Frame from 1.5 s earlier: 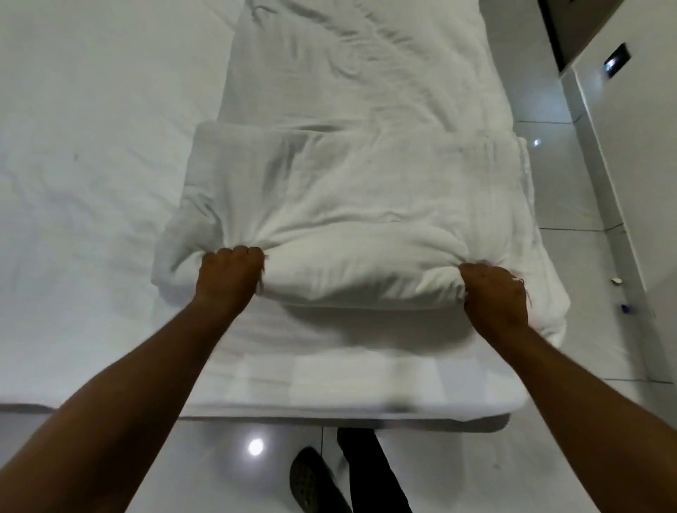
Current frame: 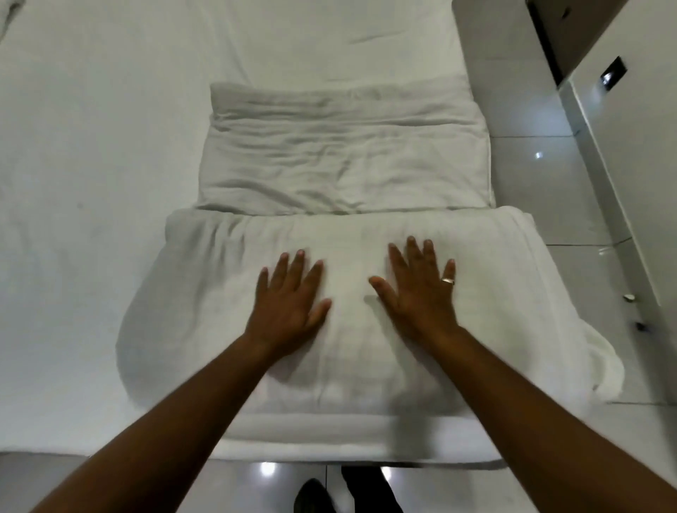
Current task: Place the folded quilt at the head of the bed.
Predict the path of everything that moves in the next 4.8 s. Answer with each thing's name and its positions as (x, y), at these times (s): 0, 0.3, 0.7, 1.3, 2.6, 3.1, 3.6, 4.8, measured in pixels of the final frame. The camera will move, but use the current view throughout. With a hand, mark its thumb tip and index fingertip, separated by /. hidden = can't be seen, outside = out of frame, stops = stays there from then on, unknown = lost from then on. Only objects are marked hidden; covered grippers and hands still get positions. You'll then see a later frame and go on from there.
white folded quilt: (354, 275) (349, 283) (344, 286) (343, 321) (352, 269) (345, 284) (287, 320) hidden
left hand: (329, 299)/(318, 261) (251, 318)/(228, 289) (286, 420)/(278, 351) (211, 387)/(231, 368) (307, 253)/(291, 218) unknown
right hand: (374, 279)/(393, 245) (481, 329)/(502, 297) (428, 429)/(433, 368) (498, 395)/(483, 381) (438, 236)/(455, 207) (372, 323)/(399, 350) (362, 352)/(361, 332) unknown

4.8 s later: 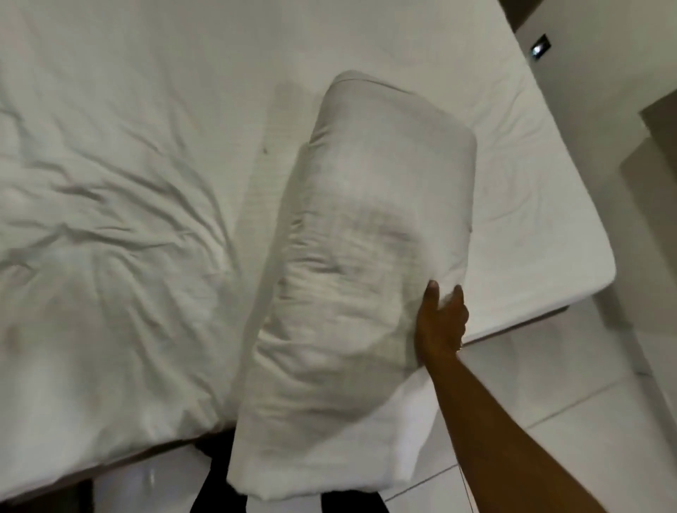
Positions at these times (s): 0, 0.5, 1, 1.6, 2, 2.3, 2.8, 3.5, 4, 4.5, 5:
white folded quilt: hidden hidden hidden (370, 293) (368, 297) (371, 330) outside outside outside outside hidden
white pillow: hidden hidden (39, 260) (39, 260) (39, 260) (39, 260) (39, 260) (39, 260) (44, 285) (77, 277) outside

